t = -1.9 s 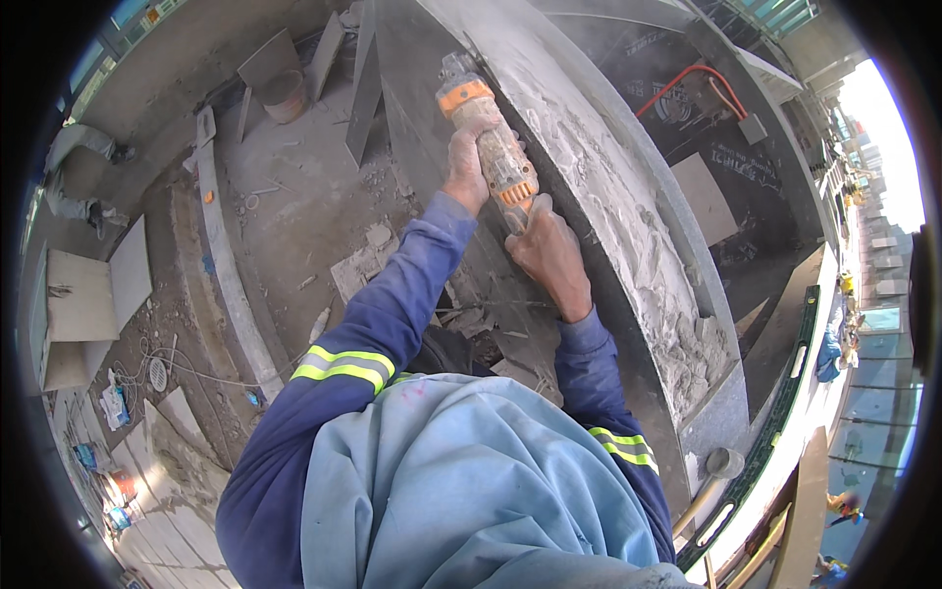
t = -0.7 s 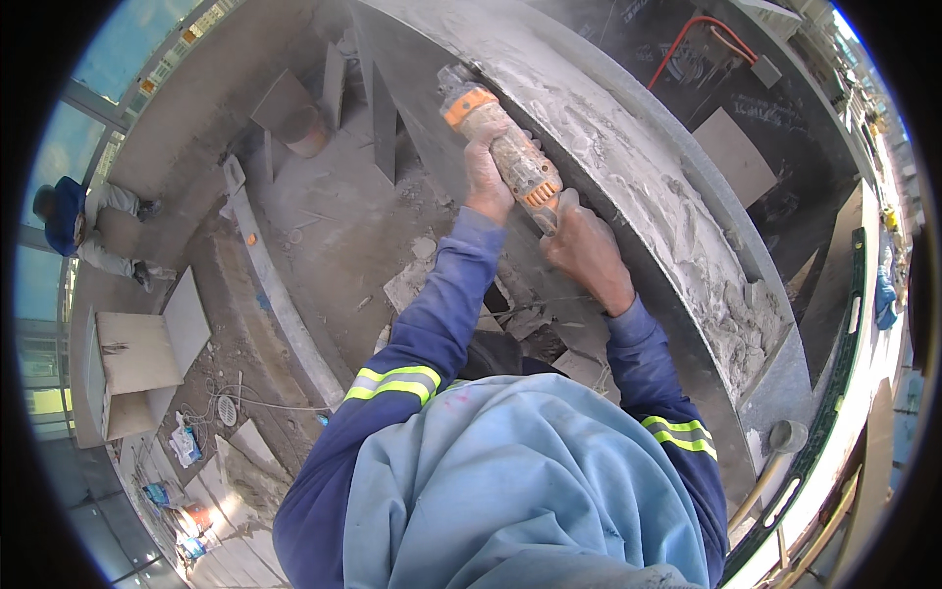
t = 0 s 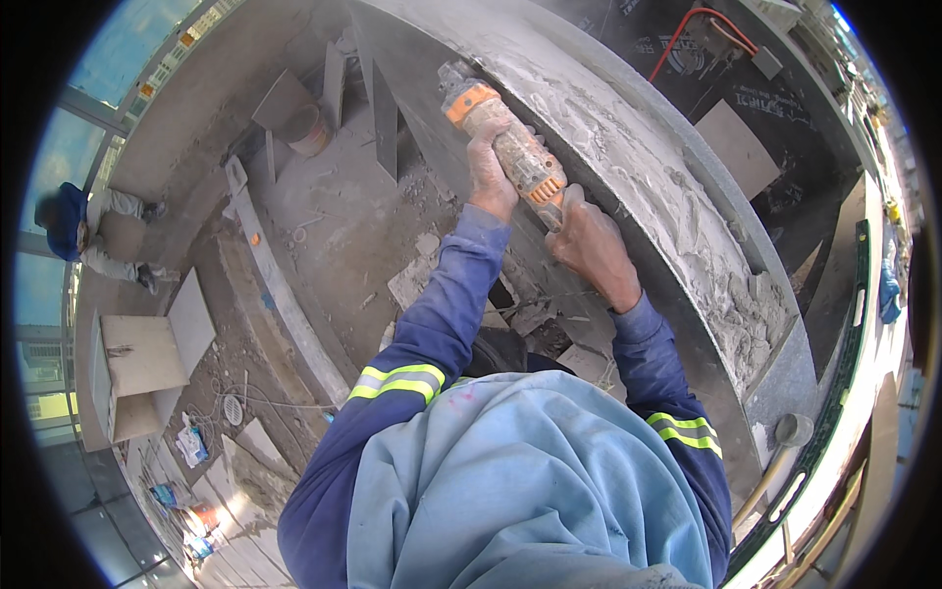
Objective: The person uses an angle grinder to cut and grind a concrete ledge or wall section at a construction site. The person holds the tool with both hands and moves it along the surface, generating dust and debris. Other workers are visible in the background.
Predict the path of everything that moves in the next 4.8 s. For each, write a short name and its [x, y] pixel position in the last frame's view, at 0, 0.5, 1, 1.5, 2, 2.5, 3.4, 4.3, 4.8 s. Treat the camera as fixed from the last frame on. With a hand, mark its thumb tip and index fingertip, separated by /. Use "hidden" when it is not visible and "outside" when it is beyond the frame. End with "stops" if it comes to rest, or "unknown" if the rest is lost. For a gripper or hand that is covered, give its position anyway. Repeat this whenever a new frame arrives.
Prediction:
orange angle grinder: [506, 141] [509, 142] [513, 143] [516, 143] [508, 140] [514, 147] [516, 147] [519, 153] [521, 154]
left hand: [502, 121]/[515, 121] [505, 124]/[517, 124] [507, 123]/[520, 123] [514, 125]/[522, 123] [503, 123]/[518, 121] [510, 126]/[523, 126] [510, 127]/[523, 127] [513, 132]/[528, 132] [516, 135]/[530, 135]

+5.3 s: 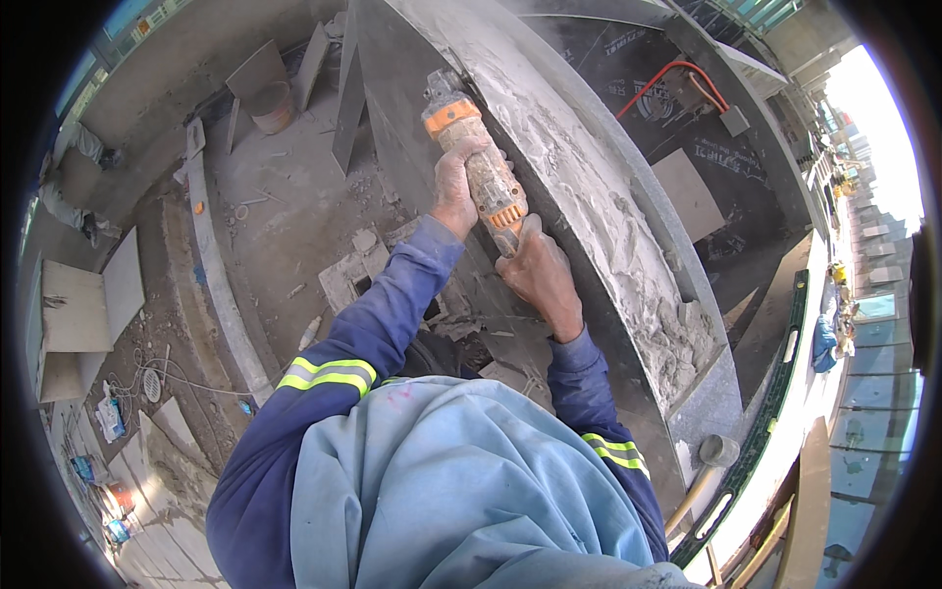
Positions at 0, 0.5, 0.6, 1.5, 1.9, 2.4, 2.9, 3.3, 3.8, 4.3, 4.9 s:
right hand: [510, 258]/[527, 241] [509, 258]/[528, 239] [510, 258]/[529, 240] [514, 263]/[532, 246] [514, 264]/[531, 246] [509, 260]/[527, 241] [513, 265]/[531, 247] [515, 266]/[531, 246] [519, 268]/[534, 249] [521, 272]/[537, 252] [522, 275]/[538, 258]

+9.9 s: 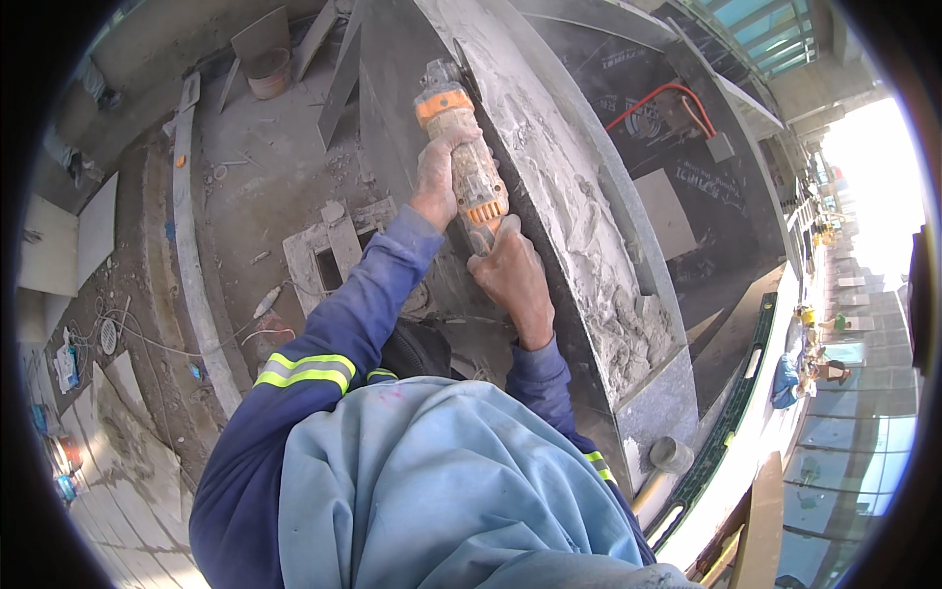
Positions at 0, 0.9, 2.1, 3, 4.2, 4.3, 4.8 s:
orange angle grinder: [465, 153] [465, 156] [464, 166] [461, 163] [463, 175] stops
left hand: [472, 134]/[475, 136] [469, 136]/[475, 137] [469, 143]/[476, 143] [467, 142]/[474, 144] [469, 154]/[475, 154] stops
right hand: [481, 258]/[503, 239] [484, 261]/[503, 243] [485, 268]/[503, 254] [483, 262]/[498, 251] [484, 280]/[504, 263] stops

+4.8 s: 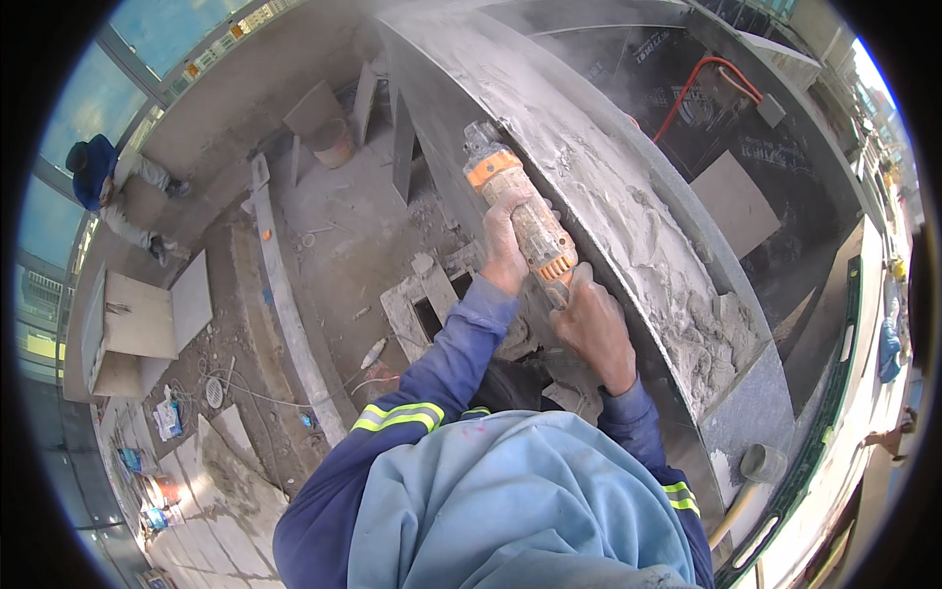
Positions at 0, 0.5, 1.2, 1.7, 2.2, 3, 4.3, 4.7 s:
right hand: [562, 310]/[579, 288] [563, 310]/[579, 289] [568, 308]/[581, 293] [566, 316]/[583, 295] [569, 324]/[587, 300] [569, 323]/[587, 301] [536, 308]/[563, 276] [546, 318]/[571, 279]

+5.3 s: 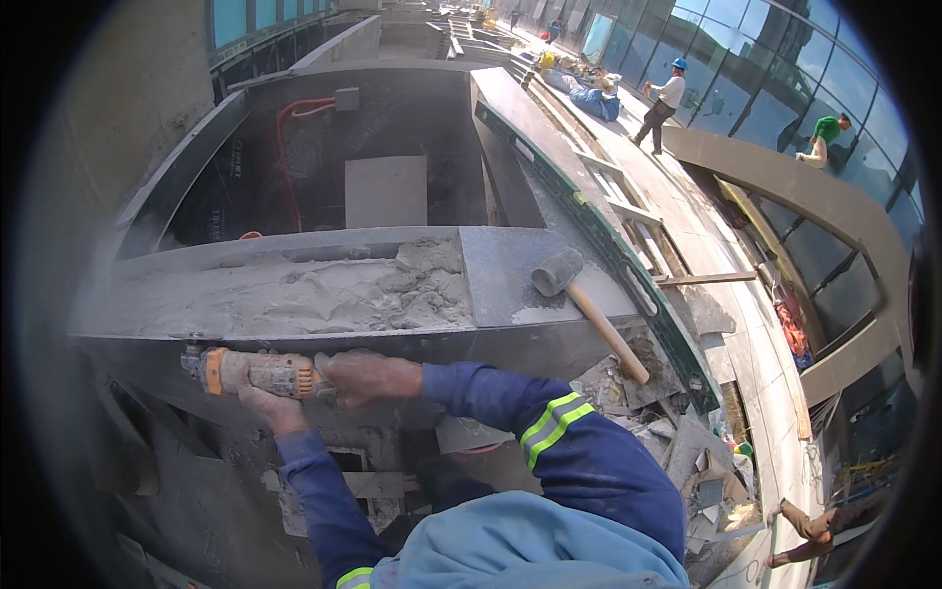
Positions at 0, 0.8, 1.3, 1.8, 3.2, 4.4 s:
left hand: [240, 363]/[247, 351] [244, 356]/[248, 351] [245, 358]/[250, 353] [245, 357]/[251, 349] [253, 357]/[262, 352] [250, 342]/[256, 338]
right hand: [348, 396]/[333, 369] [346, 387]/[340, 367] [347, 390]/[339, 367] [346, 388]/[339, 365] [352, 388]/[343, 366] [308, 404]/[293, 380]

